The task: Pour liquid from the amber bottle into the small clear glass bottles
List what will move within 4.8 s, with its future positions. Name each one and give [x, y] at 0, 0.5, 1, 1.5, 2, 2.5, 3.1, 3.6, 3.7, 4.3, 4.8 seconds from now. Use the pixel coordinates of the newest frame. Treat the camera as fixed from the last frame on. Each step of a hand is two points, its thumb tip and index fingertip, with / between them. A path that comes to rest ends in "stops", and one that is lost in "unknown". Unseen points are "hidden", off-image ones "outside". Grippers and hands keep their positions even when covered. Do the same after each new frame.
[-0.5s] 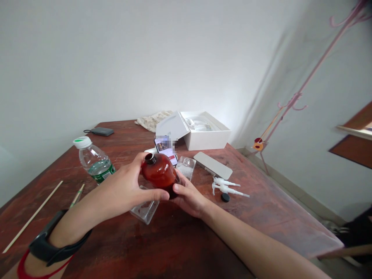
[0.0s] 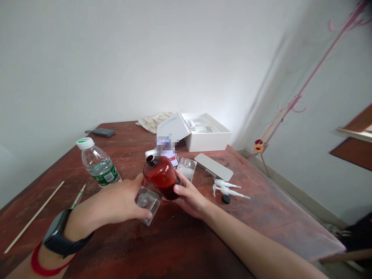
amber bottle: [163, 177] [163, 177] [165, 175] [167, 176] [167, 178] [166, 180] [167, 180] [168, 182] stops
small square clear glass bottle: [148, 205] [143, 195] [138, 190] [136, 192] [122, 193] [119, 196] [119, 196] [123, 199] [122, 199] [123, 200] [127, 199]
left hand: [148, 214]/[149, 195] [145, 200]/[149, 182] [150, 197]/[146, 172] [149, 196]/[144, 181] [141, 190]/[145, 171] [141, 195]/[142, 164] [142, 198]/[142, 166] [142, 203]/[141, 173] [142, 205]/[140, 174] [143, 206]/[139, 177] [145, 206]/[140, 179]
right hand: [172, 191]/[166, 172] [170, 191]/[168, 172] [172, 188]/[170, 172] [173, 188]/[171, 172] [174, 187]/[171, 171] [173, 190]/[171, 174] [173, 190]/[172, 173] stops

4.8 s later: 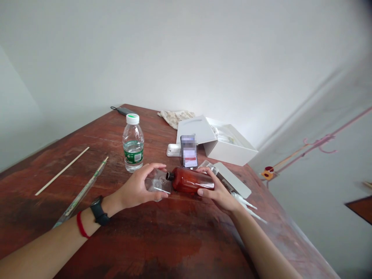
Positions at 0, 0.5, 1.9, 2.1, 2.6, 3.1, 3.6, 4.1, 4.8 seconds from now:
left hand: [168, 196]/[166, 168] [168, 195]/[163, 176] stops

